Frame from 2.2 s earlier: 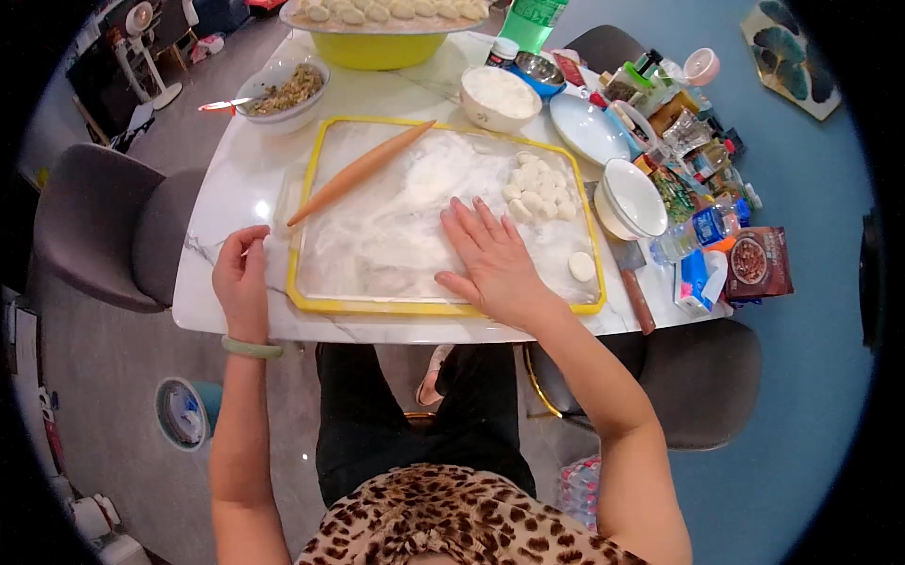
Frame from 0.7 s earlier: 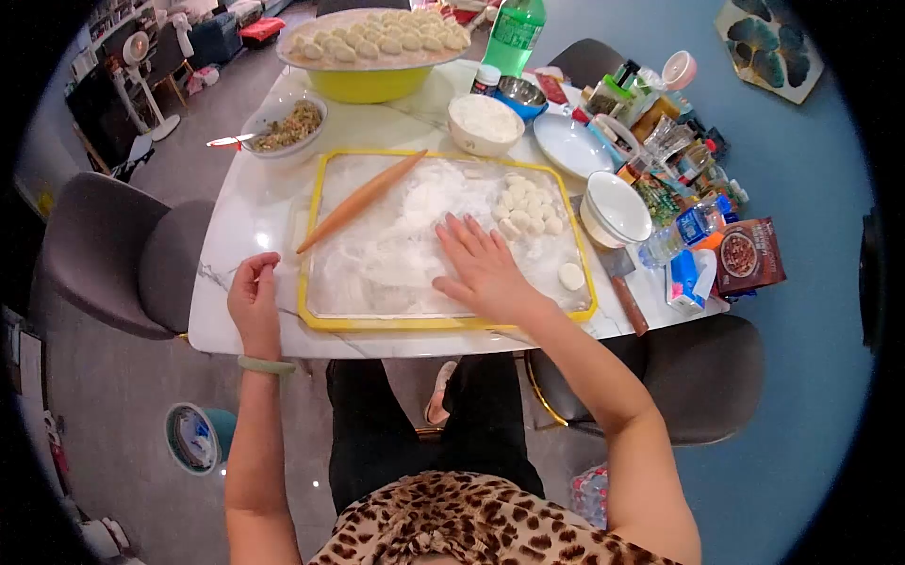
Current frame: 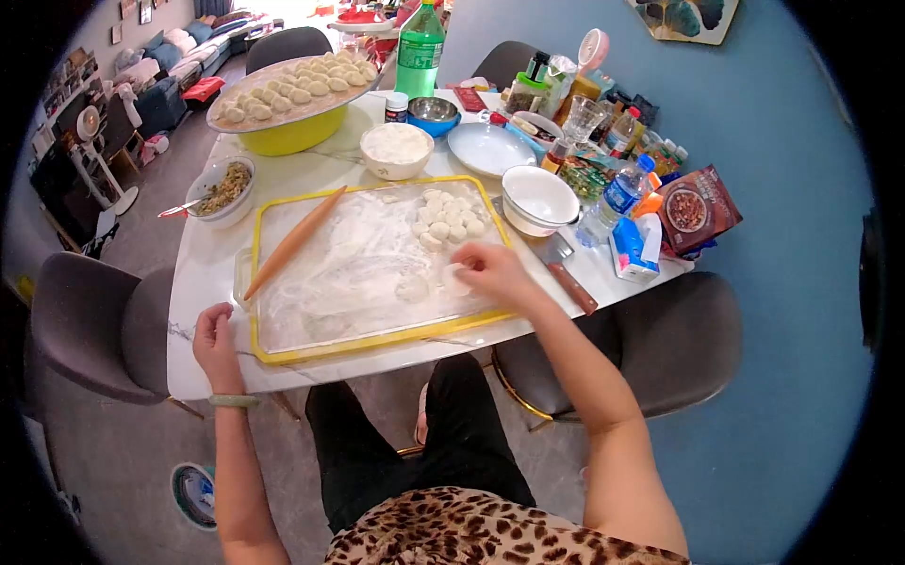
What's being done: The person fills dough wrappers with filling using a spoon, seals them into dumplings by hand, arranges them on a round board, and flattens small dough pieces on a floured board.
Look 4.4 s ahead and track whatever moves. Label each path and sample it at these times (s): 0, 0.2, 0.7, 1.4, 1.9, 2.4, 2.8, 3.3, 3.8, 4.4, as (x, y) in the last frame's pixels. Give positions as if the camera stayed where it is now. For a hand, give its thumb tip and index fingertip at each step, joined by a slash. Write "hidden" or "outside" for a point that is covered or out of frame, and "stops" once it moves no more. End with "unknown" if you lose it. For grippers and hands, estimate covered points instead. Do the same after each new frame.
small white dough piece: (457, 278) (476, 274) stops
small white dough piece: hidden hidden (483, 226) (409, 268) (419, 271) (430, 275) (430, 280) (412, 275) (392, 269) (447, 250)
right hand: (447, 252)/(445, 240) (486, 222)/(484, 214) (470, 208)/(473, 198) (394, 255)/(393, 238) (336, 279)/(334, 227) (385, 227)/(375, 210) (425, 256)/(422, 245) (356, 254)/(353, 204) (357, 210)/(354, 176) (440, 223)/(441, 202)

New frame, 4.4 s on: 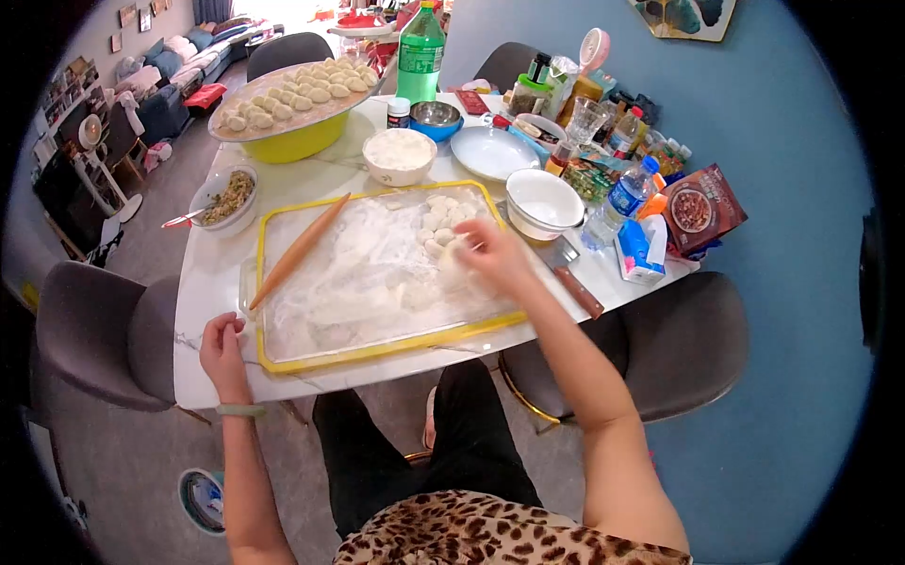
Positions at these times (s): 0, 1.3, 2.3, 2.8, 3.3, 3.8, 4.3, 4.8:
small white dough piece: (452, 257) hidden (491, 251) stops
small white dough piece: hidden (418, 264) (401, 280) (392, 288) (388, 298) (385, 307) (449, 268) (453, 262)
right hand: (445, 229)/(446, 208) (407, 250)/(406, 234) (331, 245)/(321, 220) (375, 276)/(379, 264) (341, 308)/(339, 255) (376, 268)/(375, 255) (441, 237)/(439, 225) (409, 236)/(404, 225)

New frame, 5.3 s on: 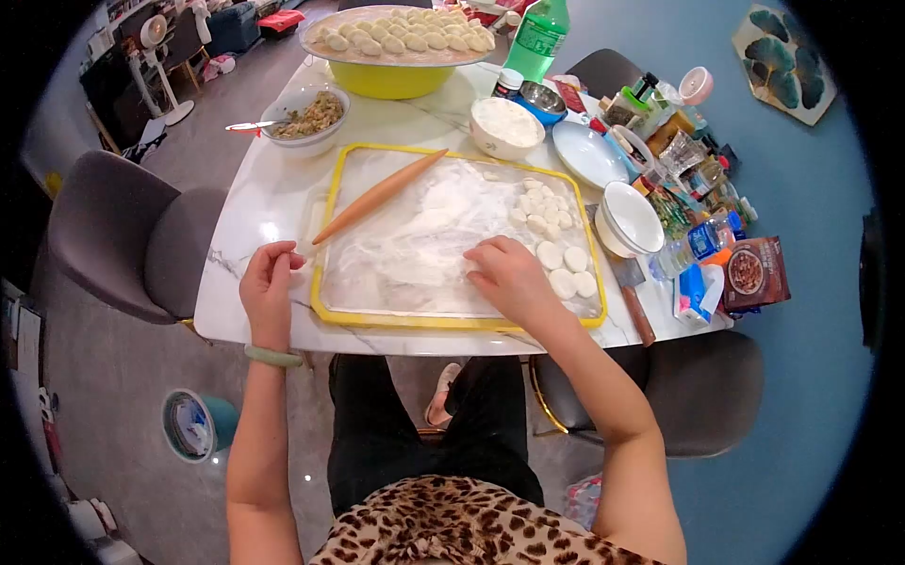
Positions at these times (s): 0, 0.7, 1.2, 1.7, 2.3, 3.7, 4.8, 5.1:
right hand: (464, 254)/(460, 235) (459, 255)/(453, 228) (461, 258)/(445, 237) (450, 261)/(441, 239) (401, 260)/(406, 203) (423, 237)/(433, 185) (565, 216)/(567, 210) (535, 210)/(547, 201)

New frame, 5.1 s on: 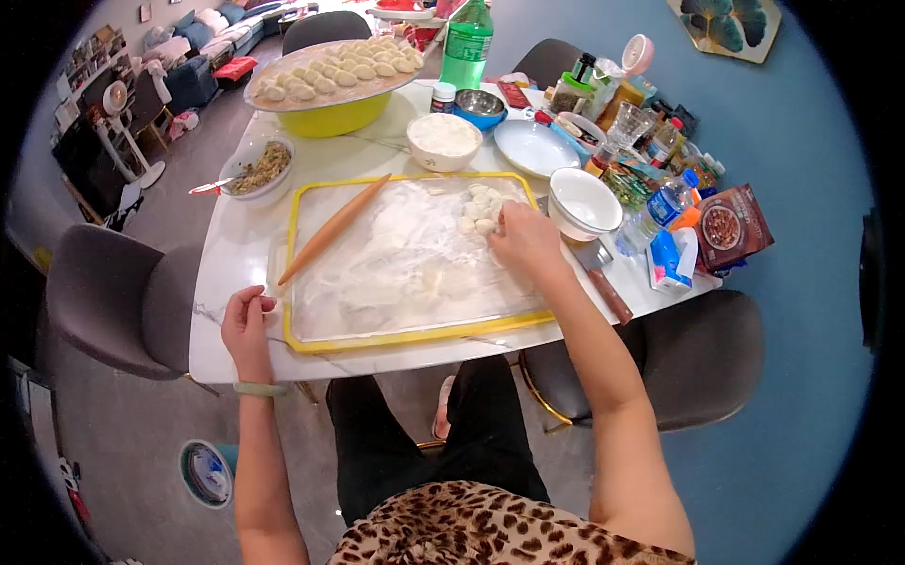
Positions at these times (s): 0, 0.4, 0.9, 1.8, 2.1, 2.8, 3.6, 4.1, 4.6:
small white dough piece: (493, 233) (443, 255) (385, 281) hidden hidden (401, 300) (406, 298) (480, 264) (491, 260)
right hand: (482, 210)/(494, 199) (450, 220)/(451, 207) (379, 273)/(368, 260) (350, 289)/(345, 236) (363, 242)/(360, 203) (399, 237)/(405, 216) (392, 261)/(391, 241) (469, 234)/(468, 220) (458, 215)/(460, 208)

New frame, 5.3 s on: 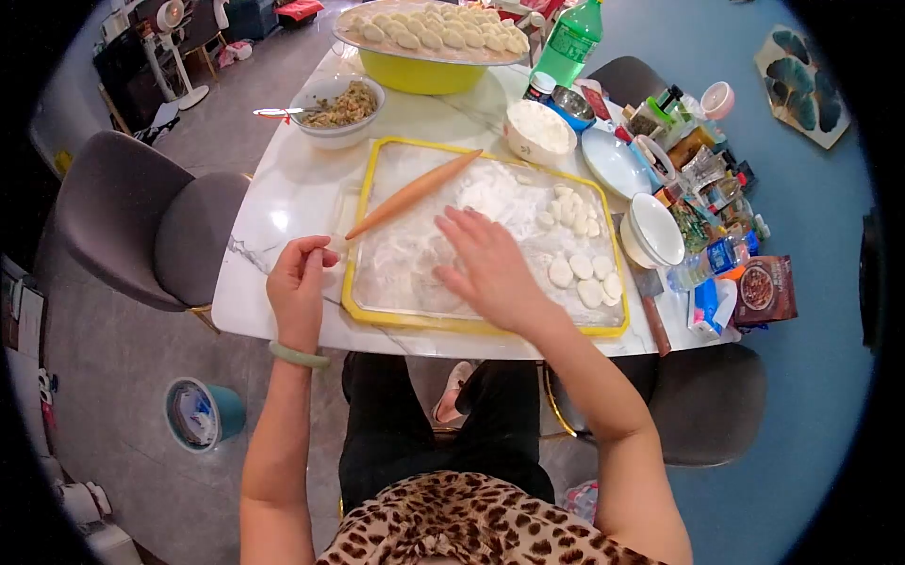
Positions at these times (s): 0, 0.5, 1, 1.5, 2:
small white dough piece: (505, 259) (472, 279) stops
right hand: (429, 254)/(434, 203) (482, 193)/(473, 168) (480, 243)/(486, 226) (414, 277)/(423, 215) (466, 253)/(471, 231)

